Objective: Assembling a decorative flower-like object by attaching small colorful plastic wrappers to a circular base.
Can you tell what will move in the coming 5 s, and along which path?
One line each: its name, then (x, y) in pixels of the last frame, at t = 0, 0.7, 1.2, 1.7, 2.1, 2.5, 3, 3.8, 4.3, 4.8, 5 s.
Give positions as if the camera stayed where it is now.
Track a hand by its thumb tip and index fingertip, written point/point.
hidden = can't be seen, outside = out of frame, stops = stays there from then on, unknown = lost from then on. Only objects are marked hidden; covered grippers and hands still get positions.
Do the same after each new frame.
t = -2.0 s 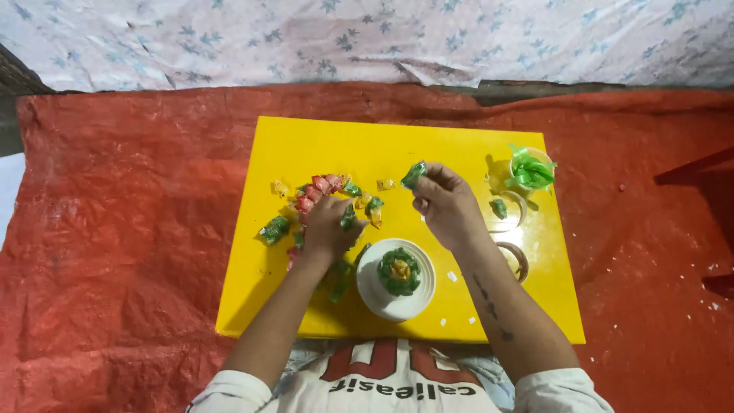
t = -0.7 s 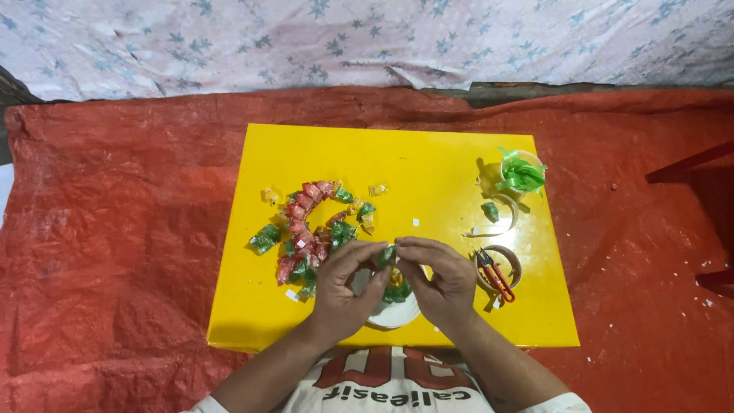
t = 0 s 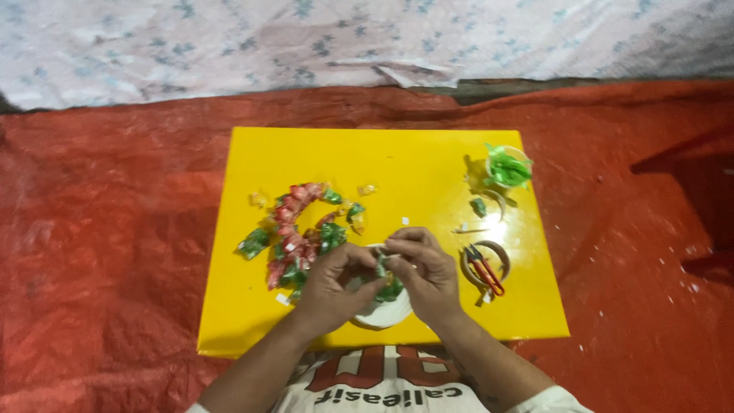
green plastic wrapper: (382, 264) (384, 263) (381, 266) (395, 258) (384, 259) (381, 259) (389, 266) (401, 280) (371, 293) (378, 262) (382, 266)
left hand: (384, 282)/(375, 268) (386, 277)/(378, 263) (382, 277)/(376, 255) (390, 275)/(393, 262) (375, 270)/(382, 270) (366, 255)/(373, 262) (390, 274)/(388, 263) (400, 292)/(384, 293) (376, 300)/(364, 289) (366, 274)/(375, 259) (378, 279)/(379, 269)
right hand: (391, 262)/(387, 246) (400, 256)/(392, 257) (403, 256)/(396, 260) (396, 275)/(391, 271) (391, 280)/(387, 274) (399, 271)/(391, 271) (404, 261)/(394, 260) (419, 264)/(408, 271) (498, 215)/(490, 230) (383, 263)/(380, 260) (397, 258)/(392, 265)

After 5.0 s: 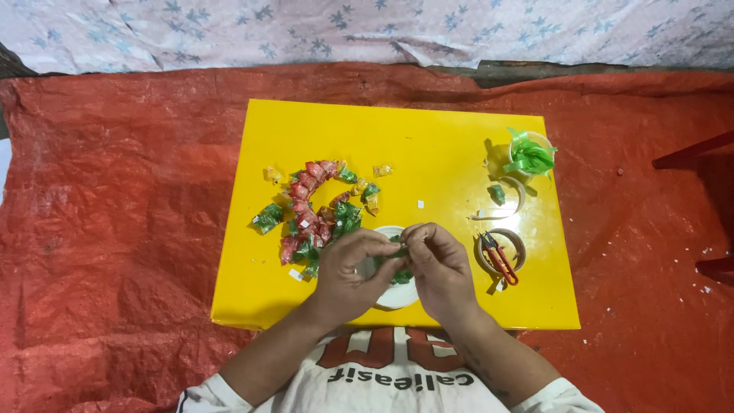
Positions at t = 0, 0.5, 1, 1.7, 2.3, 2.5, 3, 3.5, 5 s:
green plastic wrapper: (400, 247) (370, 238) (376, 223) (356, 220) (352, 225) (347, 220) (358, 217) (358, 218) (390, 251)
left hand: (397, 260)/(399, 249) (365, 244)/(364, 233) (365, 236)/(370, 215) (345, 227)/(359, 222) (340, 230)/(358, 223) (336, 226)/(352, 224) (344, 226)/(360, 225) (348, 226)/(360, 227) (384, 265)/(387, 250)
right hand: (416, 240)/(409, 246) (478, 216)/(478, 218) (436, 216)/(433, 216) (532, 210)/(533, 206) (520, 205)/(516, 208) (519, 221)/(520, 217) (526, 229)/(517, 231) (527, 222)/(528, 222) (403, 250)/(396, 248)

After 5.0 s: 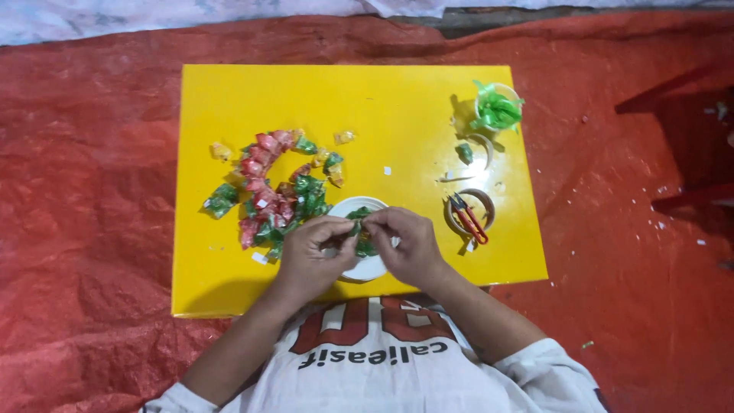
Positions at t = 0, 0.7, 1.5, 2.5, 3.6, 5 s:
green plastic wrapper: (357, 227) (276, 211) (247, 211) (226, 215) stops
curled white paper strip: (484, 170) (484, 170) (484, 170) (484, 170) (484, 170) (418, 173)
small white paper scrap: (387, 171) (387, 171) (387, 171) (387, 171) (379, 193) (393, 189)
left hand: (352, 243)/(354, 226) (271, 220)/(265, 210) (241, 216)/(240, 211) (218, 221)/(223, 212) stops
right hand: (370, 225)/(363, 224) (408, 283)/(412, 275) (426, 231)/(419, 227) (427, 170)/(424, 166) (393, 181)/(385, 178) (421, 174)/(423, 176)

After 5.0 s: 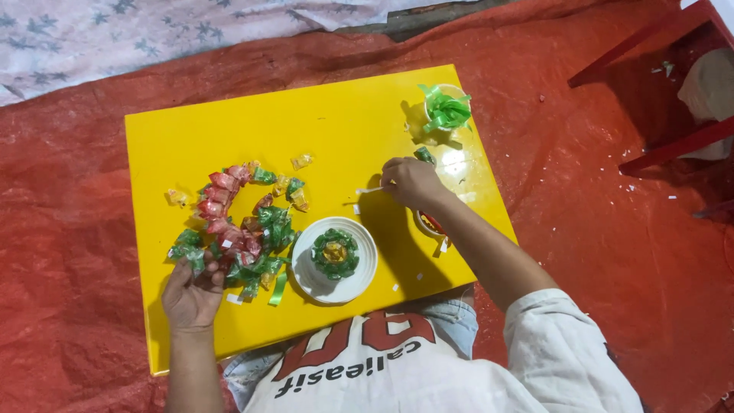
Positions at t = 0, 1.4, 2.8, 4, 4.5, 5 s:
curled white paper strip: (378, 189) hidden (458, 206) (379, 207) (362, 213) (406, 261)
right hand: (385, 186)/(388, 189) (359, 212)/(349, 215) (466, 185)/(462, 179) (377, 209)/(364, 197) (370, 211)/(364, 211) (419, 265)/(411, 261)

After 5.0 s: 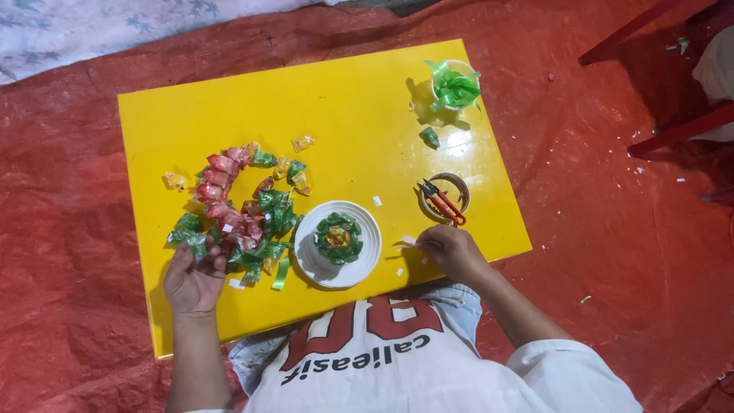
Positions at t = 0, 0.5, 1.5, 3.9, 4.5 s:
green plastic wrapper: (196, 244) (197, 245) (197, 243) (221, 223) (261, 215)
curled white paper strip: (413, 243) (375, 206) hidden hidden hidden
left hand: (189, 254)/(191, 243) (190, 254)/(192, 244) (191, 250)/(189, 243) (216, 230)/(215, 221) (257, 232)/(258, 215)
right hand: (425, 247)/(417, 242) (377, 204)/(374, 204) (389, 301)/(391, 257) unknown

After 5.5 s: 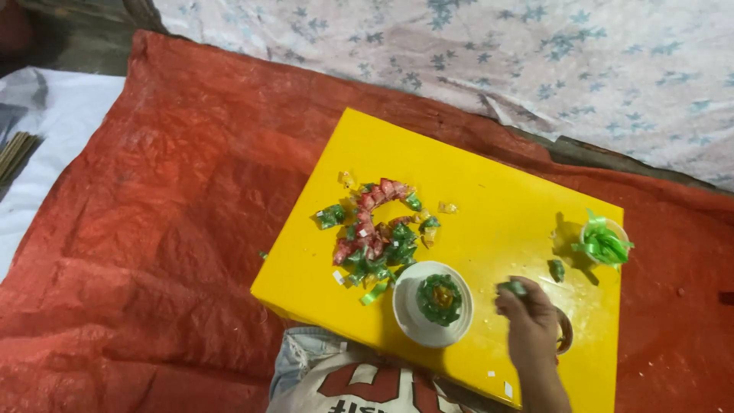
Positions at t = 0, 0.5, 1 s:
green plastic wrapper: (515, 288) (551, 284) (552, 314)
right hand: (500, 295)/(506, 283) (542, 289)/(549, 281) (544, 318)/(547, 309)

